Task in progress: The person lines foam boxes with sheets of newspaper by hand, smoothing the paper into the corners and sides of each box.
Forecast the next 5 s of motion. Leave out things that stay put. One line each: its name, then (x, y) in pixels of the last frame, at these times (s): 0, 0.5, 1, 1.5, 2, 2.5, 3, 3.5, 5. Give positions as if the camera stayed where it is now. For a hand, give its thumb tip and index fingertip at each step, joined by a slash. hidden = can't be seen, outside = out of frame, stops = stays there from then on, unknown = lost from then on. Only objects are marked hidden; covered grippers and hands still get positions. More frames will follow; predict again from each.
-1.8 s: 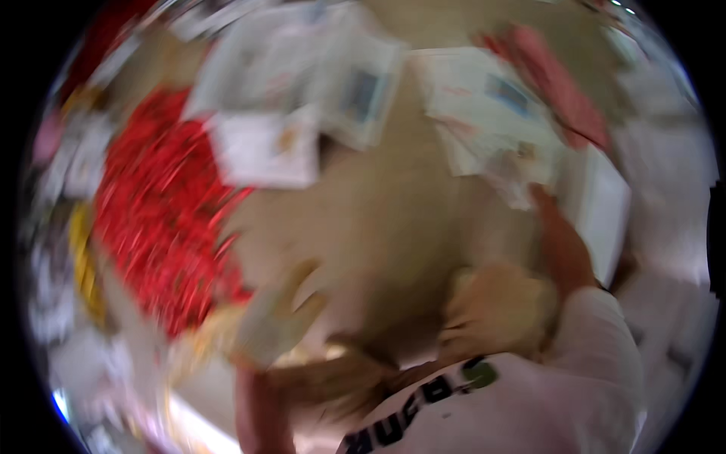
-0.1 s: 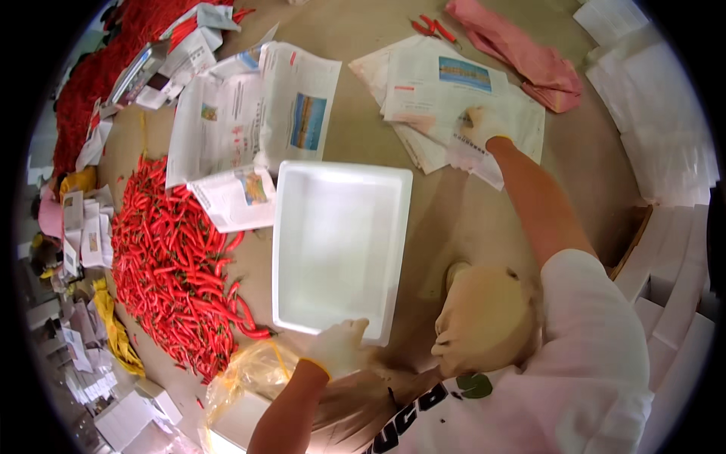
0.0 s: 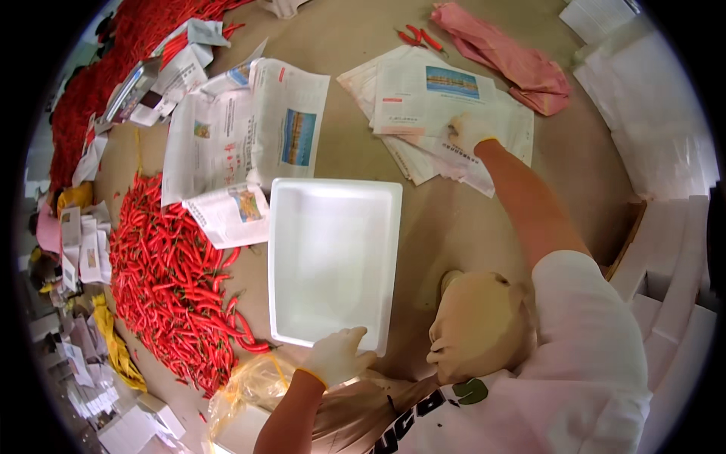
white foam box: (334, 263) (209, 354) stops
folded newspaper with blue photo: (448, 104) (453, 105) (328, 192) (347, 197) (364, 258) (361, 247) (465, 143) (573, 167) (523, 184)
left hand: (369, 352)/(358, 329) (361, 339)/(349, 312) (286, 269)/(286, 245) (356, 253)/(377, 223) (333, 288)/(386, 241) (350, 279)/(374, 244) (339, 216)/(350, 203) (368, 218)/(375, 206) (424, 233)/(428, 243)
right hand: (453, 138)/(454, 129) (430, 121)/(430, 117) (364, 83)/(366, 90) (382, 294)/(382, 222) (375, 311)/(391, 232) (367, 312)/(393, 245) (636, 149)/(621, 159) (673, 94)/(666, 90) (656, 241)/(647, 245)

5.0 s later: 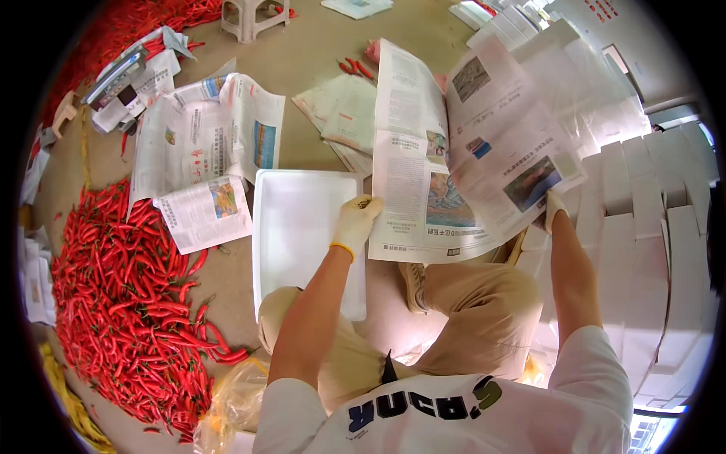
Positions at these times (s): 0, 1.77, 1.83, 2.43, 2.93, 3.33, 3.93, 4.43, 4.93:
folded newspaper with blue photo: (437, 165) (383, 193) (382, 193) (409, 185) (378, 166) (363, 175) (401, 176) (433, 143) (385, 190)
single newspaper sheet with small photos: (510, 131) (431, 178) (429, 178) (490, 146) (550, 167) (509, 180) hidden hidden hidden
left hand: (381, 199)/(384, 208) (390, 201)/(400, 205) (389, 202)/(399, 205) (361, 204)/(369, 209) (292, 194)/(299, 190) (273, 197)/(285, 185) (282, 175)/(298, 162) (321, 161)/(343, 151) (277, 184)/(282, 178)
right hand: (547, 185)/(540, 191) (396, 225)/(401, 211) (397, 223)/(399, 212) (546, 155)/(542, 153) (625, 204)/(629, 211) (462, 211)/(473, 169) (536, 145)/(501, 111) (531, 34)/(510, 35) (504, 83)/(492, 86)

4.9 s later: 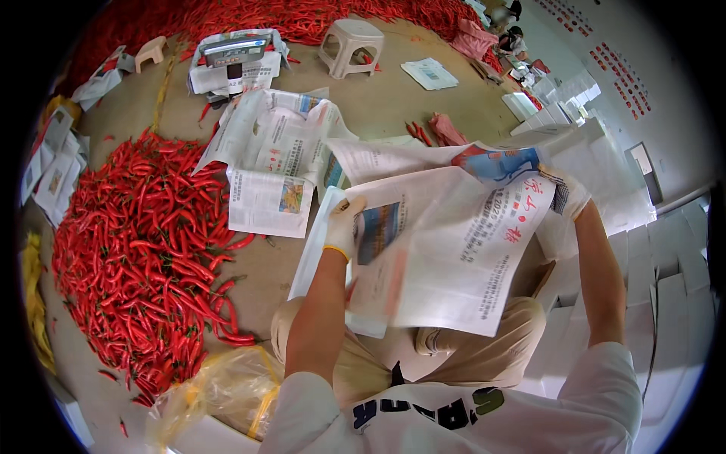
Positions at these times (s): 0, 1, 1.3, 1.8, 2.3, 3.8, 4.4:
white foam box: (318, 255) (318, 255) (318, 255) (318, 255) (318, 255) (318, 255) (357, 260)
folded newspaper with blue photo: (442, 227) (410, 235) (406, 239) (423, 199) (419, 222) (421, 203) (455, 190)
left hand: (361, 196)/(364, 195) (336, 198)/(342, 201) (326, 198)/(335, 197) (318, 194)/(325, 190) (311, 186)/(314, 182) (431, 203)/(437, 184) (324, 242)/(305, 233)
right hand: (542, 166)/(533, 167) (521, 208)/(517, 213) (505, 224)/(497, 223) (518, 214)/(508, 213) (516, 223)/(514, 212) (425, 254)/(423, 236) (497, 192)/(488, 189)

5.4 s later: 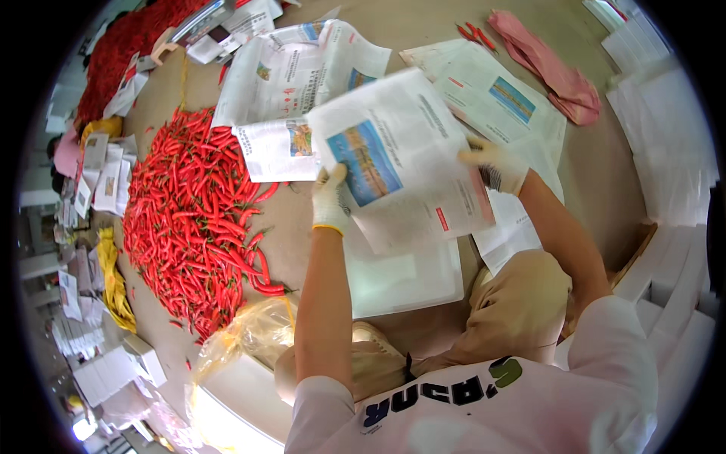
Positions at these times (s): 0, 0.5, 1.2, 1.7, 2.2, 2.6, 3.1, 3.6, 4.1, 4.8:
white foam box: (397, 259) (397, 259) (397, 259) (397, 259) (397, 259) (397, 259) (397, 259) (397, 259) (420, 234) (406, 238)
folded newspaper with blue photo: (399, 159) (376, 142) (401, 151) (392, 142) stops
single newspaper sheet with small photos: (516, 216) (516, 216) (516, 216) (516, 216) (516, 216) (516, 216) (516, 216) (516, 216) (512, 218) (590, 120)
left hand: (343, 162)/(341, 154) (341, 172)/(310, 168) (363, 167)/(346, 159) (343, 148)/(339, 147) (350, 144)/(326, 138) (359, 180)/(360, 153) (384, 197)/(376, 184) (385, 200)/(370, 184) (380, 197)/(373, 186) (368, 137)/(364, 129)
right hand: (459, 155)/(450, 153) (431, 175)/(442, 187) (442, 138)/(441, 133) (443, 146)/(450, 111) (423, 182)/(409, 151) (415, 188)/(401, 180) (412, 194)/(398, 186) (542, 148)/(544, 143) (555, 215)/(558, 209) (619, 77)/(608, 65)

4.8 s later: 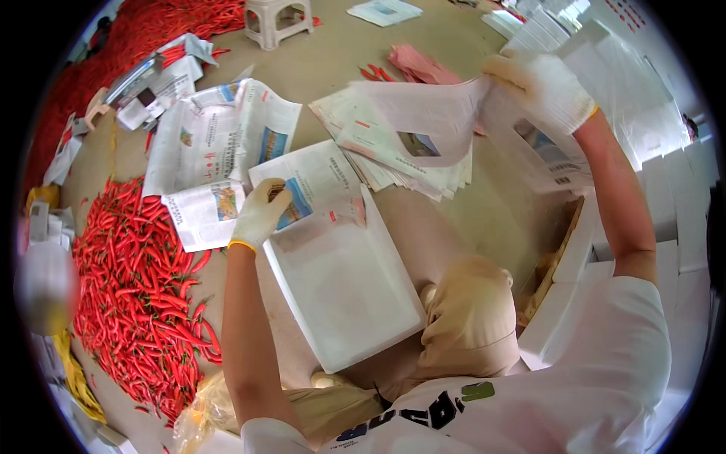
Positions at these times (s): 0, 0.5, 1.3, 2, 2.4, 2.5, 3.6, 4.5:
white foam box: (340, 278) (340, 278) (340, 278) (340, 278) (332, 253) (335, 241) stops
single newspaper sheet with small photos: (476, 123) (262, 118) (374, 319) (387, 347) (376, 318) (373, 309) (369, 323) (360, 306)
left hand: (287, 191)/(283, 184) (212, 160)/(173, 150) (356, 418)/(359, 405) (335, 374)/(331, 377) (318, 308)/(317, 319) (313, 295)/(302, 296) (307, 323)/(323, 309) (331, 303)/(312, 287)
right hand: (506, 78)/(496, 70) (497, 31)/(451, 16) (314, 245)/(297, 235) (396, 353)/(369, 327) (380, 333)/(353, 306) (375, 325)/(349, 298) (398, 312)/(374, 282) (357, 267)/(355, 251)

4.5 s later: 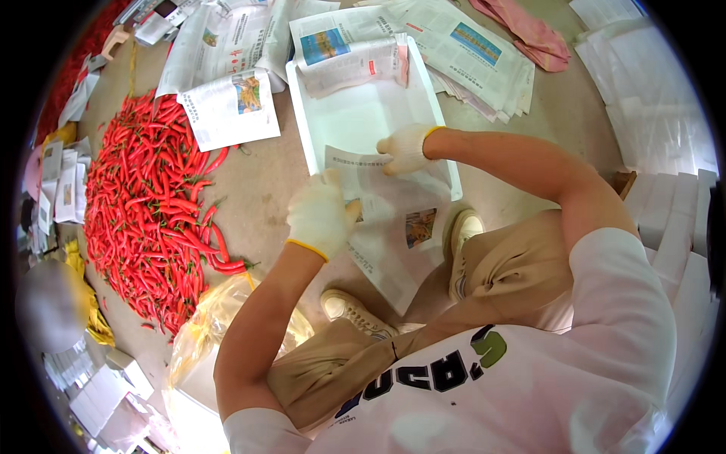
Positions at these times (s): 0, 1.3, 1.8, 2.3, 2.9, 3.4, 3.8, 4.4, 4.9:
single newspaper sheet with small photos: (388, 218) (389, 201) (387, 197) (394, 205) (386, 221) stops
folded newspaper with blue photo: (467, 54) (467, 54) (467, 54) (467, 54) (467, 54) (471, 47) outside outside (387, 6)
left hand: (356, 208)/(335, 188) (353, 226)/(356, 235) (395, 218)/(381, 192) (368, 231)/(367, 215) (356, 250)/(355, 233) (373, 153)/(364, 126) (384, 58)/(384, 67) (213, 24)/(253, 6) outside
right hand: (392, 172)/(392, 155) (385, 165)/(376, 138) (403, 232)/(379, 197) (394, 201)/(390, 194) (459, 91)/(462, 74) (483, 59)/(482, 60) outside outside (496, 15)/(496, 7)

